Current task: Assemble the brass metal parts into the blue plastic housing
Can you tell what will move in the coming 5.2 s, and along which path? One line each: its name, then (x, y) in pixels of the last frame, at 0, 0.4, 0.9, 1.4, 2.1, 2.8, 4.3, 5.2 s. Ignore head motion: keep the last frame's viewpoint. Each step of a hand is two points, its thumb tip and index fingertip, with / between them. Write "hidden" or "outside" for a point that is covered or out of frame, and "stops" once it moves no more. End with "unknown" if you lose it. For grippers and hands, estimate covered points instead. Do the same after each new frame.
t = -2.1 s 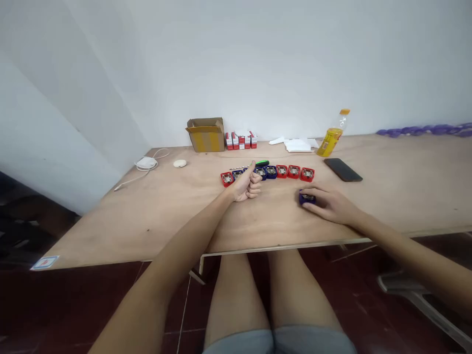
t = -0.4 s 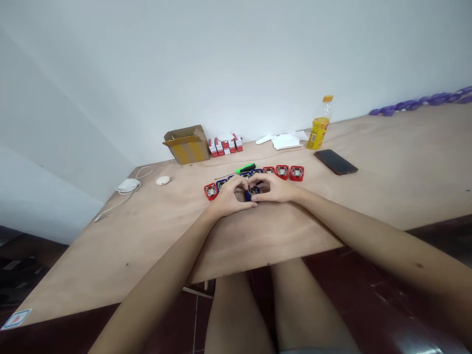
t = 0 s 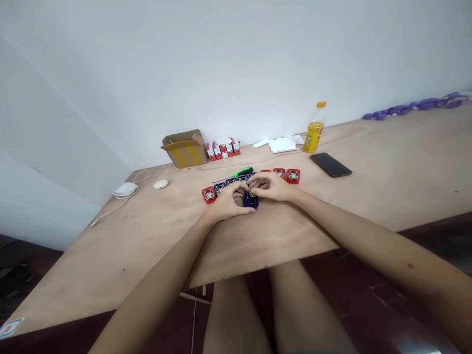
left hand: (256, 211)/(249, 193) (254, 213)/(251, 189) (256, 199)/(249, 190) (253, 195)/(247, 191) stops
right hand: (249, 193)/(246, 188) (250, 185)/(249, 186) (248, 190)/(248, 186) (248, 190)/(252, 196) (249, 191)/(251, 193) (248, 192)/(250, 191) (255, 185)/(249, 186) (249, 191)/(251, 190)

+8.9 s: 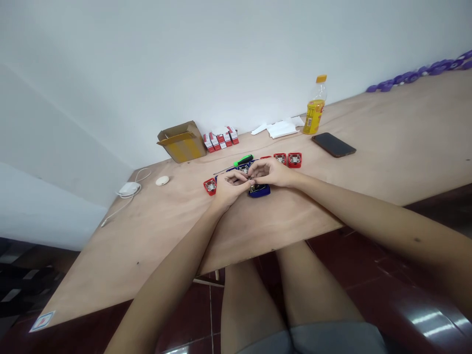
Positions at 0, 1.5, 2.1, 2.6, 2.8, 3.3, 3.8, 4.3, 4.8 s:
blue plastic housing with brass parts: (259, 190) (258, 193) (257, 200) stops
left hand: (257, 182)/(247, 183) (254, 184)/(247, 179) (255, 188)/(249, 182) (254, 188)/(250, 182) (254, 188)/(250, 182) (253, 186)/(249, 181) (258, 185)/(252, 181) (258, 185)/(253, 179) (259, 185)/(256, 178)
right hand: (251, 185)/(249, 177) (255, 181)/(252, 180) (257, 184)/(252, 186) (261, 180)/(252, 184) (263, 183)/(253, 190) (268, 181)/(262, 189) (258, 189)/(252, 180) (259, 186)/(251, 170) (260, 178)/(254, 170)

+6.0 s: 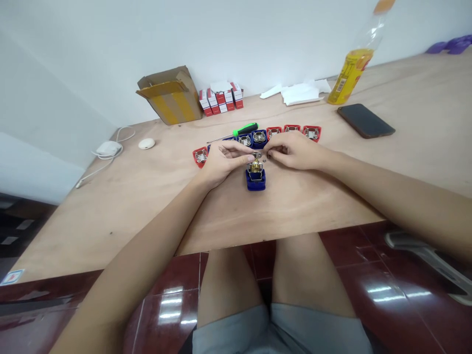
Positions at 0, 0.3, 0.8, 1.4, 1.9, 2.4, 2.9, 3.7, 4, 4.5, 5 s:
blue plastic housing with brass parts: (255, 178) (256, 177) (259, 179) (269, 175) (270, 176) (269, 175) (266, 173) stops
right hand: (271, 157)/(262, 158) (272, 158)/(262, 160) (263, 164)/(259, 164) (258, 165)/(261, 163) (262, 162)/(259, 160) (265, 158)/(261, 160) stops

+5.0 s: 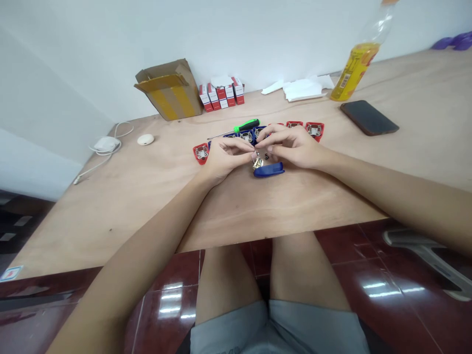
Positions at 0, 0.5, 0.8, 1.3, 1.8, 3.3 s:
right hand: (266, 153)/(259, 152) (266, 154)/(260, 153) (264, 155)/(260, 156) (261, 160)/(260, 157) stops

